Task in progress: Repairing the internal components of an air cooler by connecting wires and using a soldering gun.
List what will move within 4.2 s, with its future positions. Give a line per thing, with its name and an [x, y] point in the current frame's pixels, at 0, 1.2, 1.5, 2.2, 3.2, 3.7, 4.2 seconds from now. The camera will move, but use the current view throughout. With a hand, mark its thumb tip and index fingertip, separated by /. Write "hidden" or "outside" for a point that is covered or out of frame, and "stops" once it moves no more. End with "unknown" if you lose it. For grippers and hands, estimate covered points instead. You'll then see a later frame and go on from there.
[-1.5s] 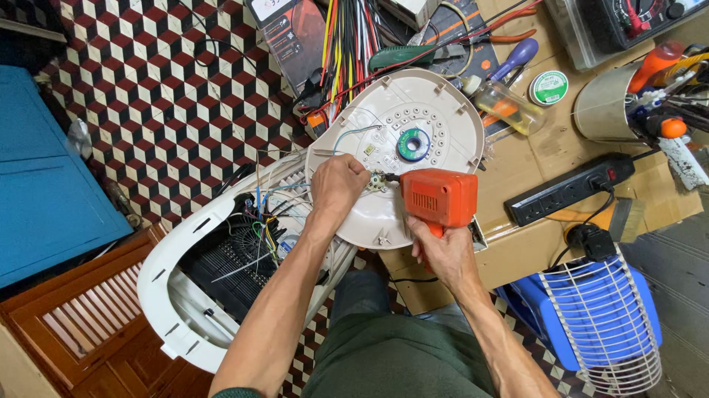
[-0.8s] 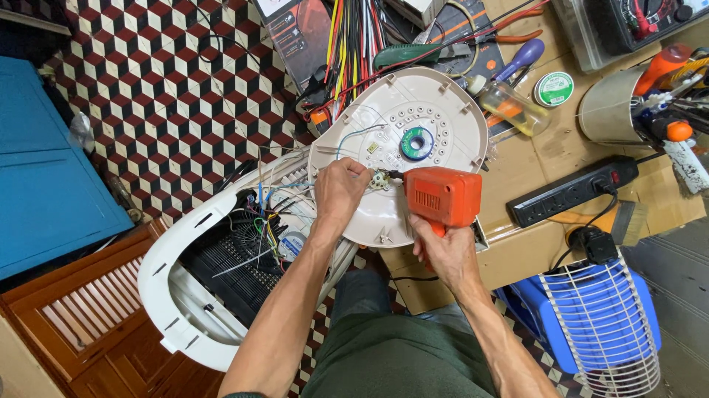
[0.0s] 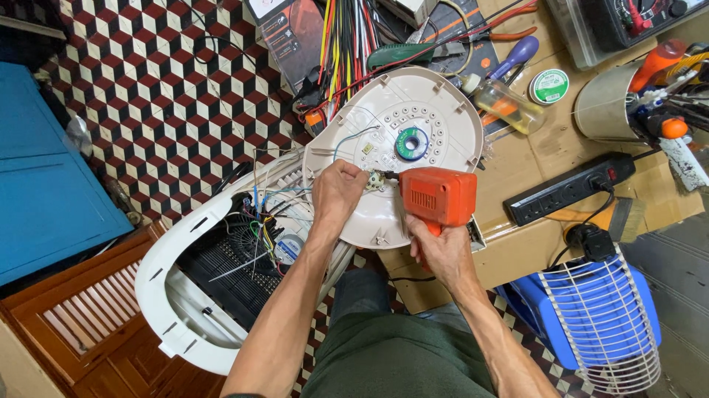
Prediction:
orange soldering gun: [438, 198] [435, 198] [437, 198] [440, 198] [476, 267] [474, 266] [481, 281]
thin blue wire: [338, 144] [335, 145] [334, 146] [336, 146] [363, 183] [359, 214] [370, 226]
left hand: [366, 175]/[358, 177] [364, 173]/[358, 174] [363, 181]/[361, 173] [360, 177]/[359, 173] [360, 190]/[361, 177] [358, 224]/[359, 208] [364, 240]/[365, 226]
right hand: [410, 220]/[408, 223] [408, 219]/[406, 226] [409, 219]/[407, 228] [411, 218]/[407, 226] [481, 284]/[511, 265] [483, 290]/[509, 274] [394, 237]/[388, 229]

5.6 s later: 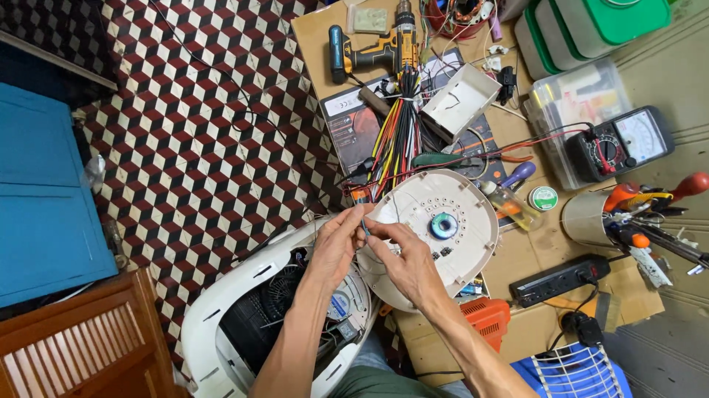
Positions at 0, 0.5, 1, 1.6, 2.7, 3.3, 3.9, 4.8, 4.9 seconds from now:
thin blue wire: [364, 228] [376, 234] [378, 235] [384, 222] [393, 197] [386, 195] [391, 207] [407, 223] [405, 222]
left hand: [357, 210]/[372, 206] [371, 215]/[382, 212] [381, 213]/[379, 213] [385, 219]/[379, 205] [390, 203]/[390, 199] [388, 200]/[382, 197] [396, 214]/[387, 210] [408, 229]/[401, 220] [407, 228]/[399, 221]
right hand: [373, 241]/[370, 226] [388, 244]/[379, 246] [381, 246]/[375, 249] [385, 240]/[377, 243] [519, 168]/[519, 178] [492, 132]/[494, 125] [486, 233]/[491, 226] [521, 241]/[527, 234] [527, 233]/[533, 229]

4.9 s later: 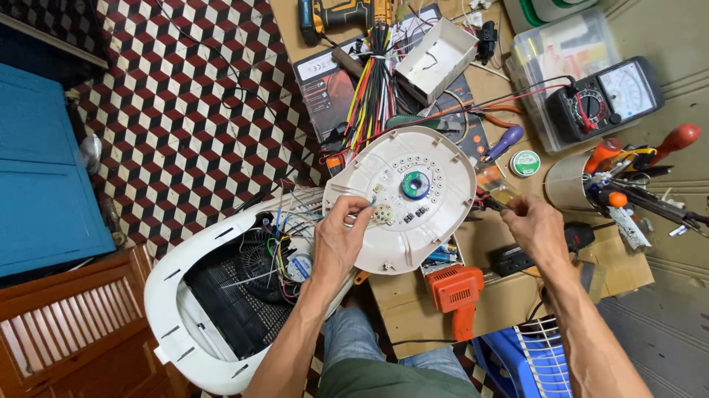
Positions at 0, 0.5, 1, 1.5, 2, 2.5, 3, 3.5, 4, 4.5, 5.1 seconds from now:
red and black long-nose pliers: [490, 201] [516, 205] [495, 260] [419, 269] [415, 275] [414, 273] [412, 274] [411, 273] [411, 272] [421, 268] [407, 261]
thin blue wire: [369, 205] [363, 203] [370, 239] [371, 243] [370, 245] [365, 229] [365, 229] [365, 229] [366, 227] [373, 221] [387, 229]
left hand: [371, 211]/[363, 203] [362, 211]/[364, 206] [381, 242]/[378, 231] [381, 253]/[378, 243] [379, 253]/[374, 242] [376, 258]/[371, 251] [382, 244]/[384, 243] [386, 242]/[389, 243] [385, 239]/[388, 240] [379, 246]/[373, 240] [385, 240]/[387, 231]
right hand: [506, 212]/[512, 207] [552, 206]/[556, 207] [472, 263]/[470, 274] [415, 286]/[418, 278] [411, 289]/[414, 265] [408, 287]/[412, 270] [408, 286]/[415, 281] [406, 284]/[417, 291] [406, 284]/[416, 289] [415, 277]/[422, 278] [411, 278]/[417, 280]

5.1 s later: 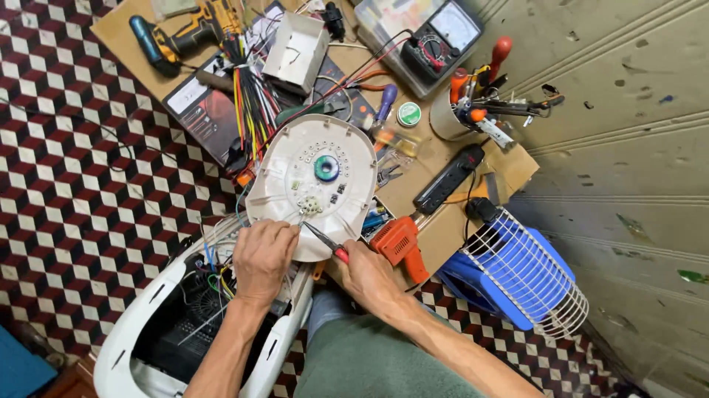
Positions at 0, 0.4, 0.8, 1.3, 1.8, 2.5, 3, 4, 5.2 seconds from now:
red and black long-nose pliers: [331, 245] [334, 229] [333, 229] [331, 227] [336, 227] [341, 227] [342, 228] [341, 235] [338, 247]
thin blue wire: [292, 224] [302, 211] [294, 214] [283, 203] [280, 205] [287, 203] [289, 209] [280, 220] [277, 211]
left hand: [296, 235]/[293, 227] [304, 217]/[289, 220] [302, 228]/[301, 234] [269, 213]/[268, 216] [257, 213]/[261, 204] [265, 212]/[271, 207] [283, 235]/[287, 231] [250, 243]/[245, 245] [303, 222]/[313, 225]
right hand: [339, 259]/[347, 258] [352, 245]/[357, 240] [347, 244]/[352, 240] [334, 241]/[348, 241] [337, 239]/[352, 240] [340, 242]/[355, 241] [340, 241]/[356, 245] [339, 250]/[355, 254] [334, 258]/[346, 262]

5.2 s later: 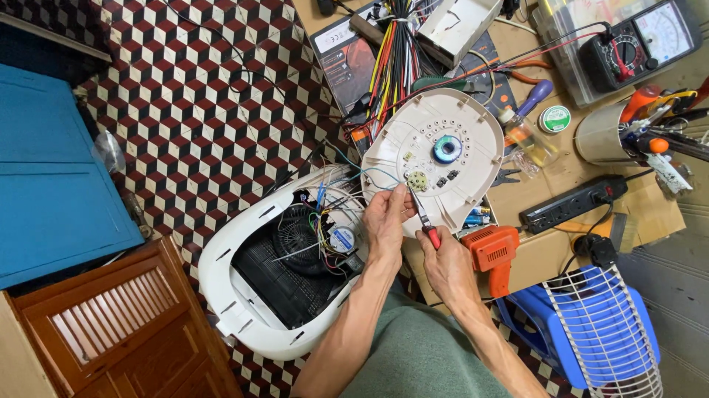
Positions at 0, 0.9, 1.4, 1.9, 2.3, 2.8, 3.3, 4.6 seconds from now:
red and black long-nose pliers: [427, 224] [425, 223] [425, 222] [427, 223] [430, 221] [437, 220] [438, 215] [503, 186]
thin blue wire: [378, 169] [377, 171] [375, 172] [377, 172] [380, 173] [409, 183] [404, 184] [399, 182]
left hand: [400, 188]/[405, 195] [402, 195]/[405, 195] [401, 191]/[403, 193] [401, 192]/[403, 193] [394, 193]/[402, 197] [413, 191]/[411, 177] [402, 188]/[400, 187] [399, 179]/[394, 181]
right hand: [420, 234]/[429, 242] [419, 233]/[428, 243] [420, 231]/[429, 239] [420, 232]/[428, 241] [422, 232]/[432, 240] [429, 229]/[440, 239] [435, 228]/[440, 230] [504, 198]/[511, 196]

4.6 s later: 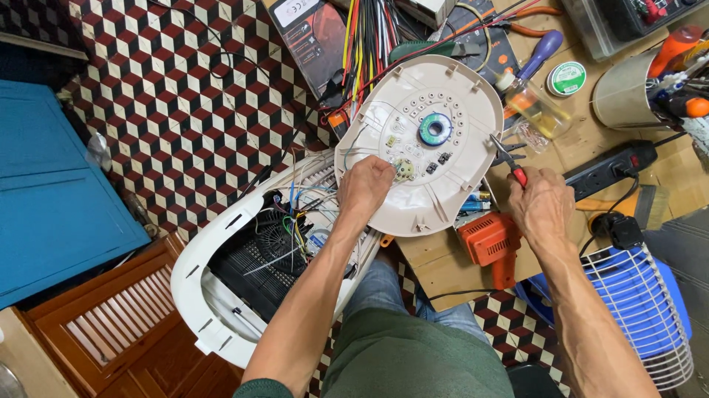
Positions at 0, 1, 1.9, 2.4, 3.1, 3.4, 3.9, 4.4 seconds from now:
red and black long-nose pliers: [512, 166] [537, 158] stops
left hand: [392, 169]/[387, 171] [392, 172]/[388, 171] [397, 168]/[388, 170] [399, 166]/[389, 168] [399, 165]/[395, 161] [393, 167]/[392, 162] [389, 170]/[389, 164] [391, 163]/[387, 156]
right hand: [513, 180]/[522, 176] [414, 174]/[417, 177] [404, 169]/[410, 172] [404, 168]/[411, 171] [405, 170]/[410, 168] [406, 171]/[410, 170] [401, 172]/[407, 171] [408, 170]/[402, 167]

